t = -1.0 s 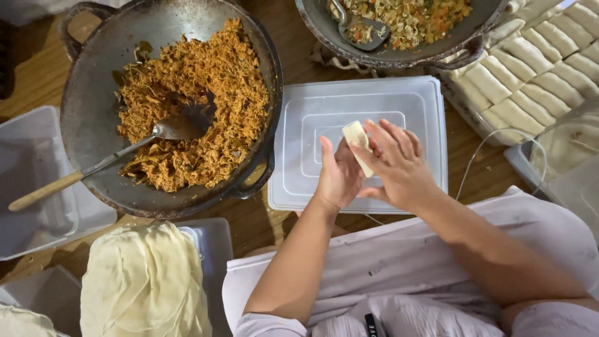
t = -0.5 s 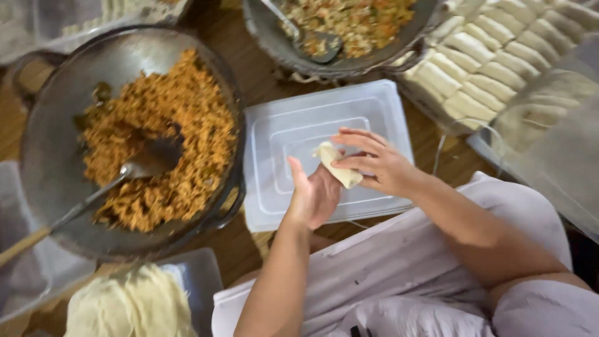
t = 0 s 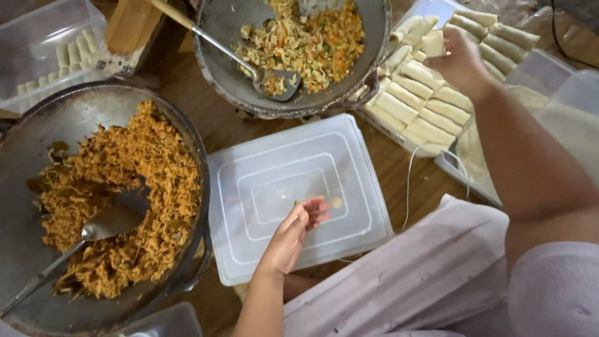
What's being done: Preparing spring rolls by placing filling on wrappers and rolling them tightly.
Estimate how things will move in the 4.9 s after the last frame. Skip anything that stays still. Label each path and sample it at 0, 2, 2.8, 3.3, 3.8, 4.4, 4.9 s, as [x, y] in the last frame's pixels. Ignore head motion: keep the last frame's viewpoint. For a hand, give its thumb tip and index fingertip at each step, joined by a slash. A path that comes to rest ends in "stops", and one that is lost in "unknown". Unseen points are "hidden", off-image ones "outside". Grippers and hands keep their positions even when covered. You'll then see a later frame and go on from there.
pale spring roll wrapper: hidden hidden outside [263, 290] [344, 226] [316, 193] [317, 188]
left hand: [303, 210]/[322, 199] outside outside outside [303, 285]/[307, 284] [303, 275]/[302, 270] [329, 285]/[314, 251]

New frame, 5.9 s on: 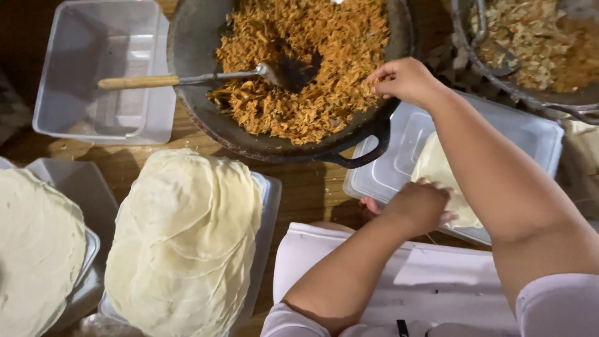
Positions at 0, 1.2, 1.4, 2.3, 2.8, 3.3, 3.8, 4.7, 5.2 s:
pale spring roll wrapper: [444, 180] [444, 180] [444, 180] [444, 180] [444, 180] [444, 180] [444, 180] [444, 180] [444, 167]
portion of orange shredded filling: [374, 88] [482, 188] [483, 189] [478, 189] [486, 194] [474, 186] [477, 190] stops
left hand: [450, 215]/[443, 201] [458, 186]/[454, 176] [471, 195]/[462, 181] [479, 198]/[471, 183] [473, 191]/[470, 192] [465, 192]/[456, 189] [462, 199]/[466, 168] [456, 203]/[455, 182] [451, 200]/[447, 198]
right hand: [377, 91]/[372, 86] [492, 194]/[492, 181] [484, 194]/[486, 183] [504, 189]/[509, 180] [456, 108]/[454, 97] [472, 201]/[480, 190] [484, 206]/[489, 188] [497, 207]/[498, 195] [489, 206]/[491, 203]

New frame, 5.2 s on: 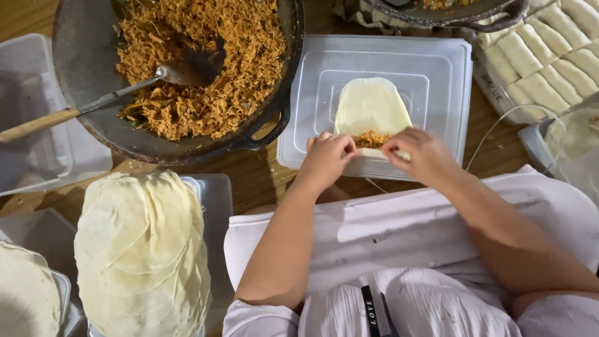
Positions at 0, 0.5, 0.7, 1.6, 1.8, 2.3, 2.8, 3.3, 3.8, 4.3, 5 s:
pale spring roll wrapper: [373, 119] [371, 113] [373, 115] [376, 112] [371, 115] [369, 115] [373, 111] [372, 112] [372, 105] [371, 96] [372, 80]
left hand: [354, 157]/[351, 156] [351, 140]/[352, 140] [335, 161]/[333, 154] [390, 173]/[383, 138] [370, 139]/[353, 119] [377, 152]/[362, 122] [392, 166]/[389, 142] [371, 152]/[365, 135] [368, 124]/[362, 115] [361, 110]/[361, 99] [358, 77]/[361, 71]
right hand: [389, 152]/[389, 149] [366, 152]/[364, 138] [364, 156]/[361, 138] [406, 141]/[406, 137] [387, 147]/[385, 144] [382, 147]/[381, 126] [394, 110]/[399, 107] [377, 153]/[380, 135] [384, 126]/[383, 117] [386, 104]/[384, 101] [387, 74]/[385, 74]

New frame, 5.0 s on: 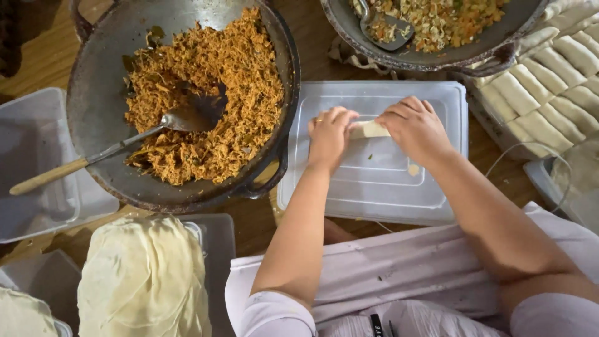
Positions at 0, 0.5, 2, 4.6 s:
pale spring roll wrapper: [370, 129] [377, 141] outside hidden
left hand: [356, 123]/[358, 117] [370, 140]/[375, 127] [350, 109]/[364, 102] outside
right hand: [384, 123]/[382, 123] [389, 132]/[387, 115] outside [416, 237]/[399, 221]

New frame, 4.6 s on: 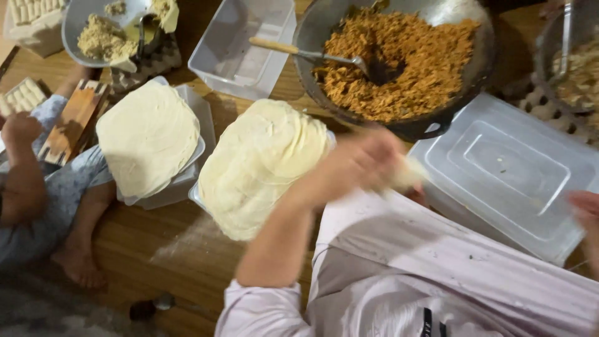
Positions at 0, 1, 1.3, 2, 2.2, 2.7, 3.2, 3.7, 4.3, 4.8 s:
pale spring roll wrapper: [402, 172] outside outside [574, 137] [566, 136] [517, 134] [444, 119] stops
left hand: [389, 167]/[396, 163] [549, 233]/[544, 237] [551, 176]/[552, 177] [507, 178]/[500, 178] [486, 157]/[481, 153] [453, 143]/[450, 128] [437, 132]/[433, 139] [438, 142]/[440, 134] [458, 149]/[460, 140] [462, 148]/[467, 142]
right hand: [561, 218]/[557, 195] outside outside [555, 195]/[551, 189] [498, 200]/[503, 196] [505, 177]/[510, 178] [422, 100]/[428, 98] [404, 86]/[414, 86] [405, 76]/[410, 76] [404, 93]/[406, 86]

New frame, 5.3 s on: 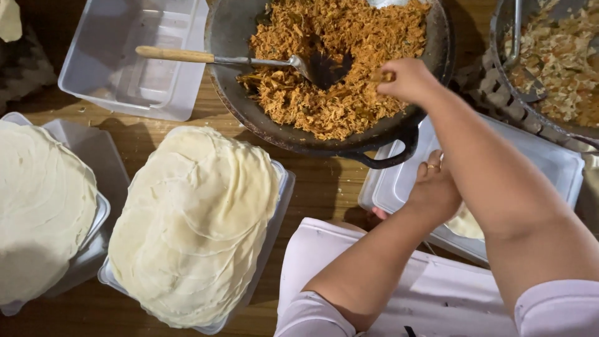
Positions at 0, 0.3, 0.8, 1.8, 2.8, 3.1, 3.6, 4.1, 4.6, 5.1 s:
portion of orange shredded filling: [382, 80] [455, 99] [503, 188] [517, 197] [505, 194] [503, 195] [505, 198] stops
left hand: [453, 194]/[457, 169] [468, 189]/[461, 174] [513, 197]/[498, 189] [521, 191]/[513, 188] [490, 178]/[484, 178] [487, 177]/[482, 175] [507, 187]/[505, 183] [519, 181]/[504, 183] [497, 179]/[489, 174] [482, 187]/[479, 175]
right hand: [380, 97]/[383, 89] [461, 110]/[460, 107] [505, 204]/[512, 185] [533, 200]/[525, 194] [533, 206]/[532, 199] [516, 202]/[521, 190] [526, 200]/[527, 193] [538, 195]/[539, 188] [505, 136]/[511, 129] [540, 153]/[545, 141]

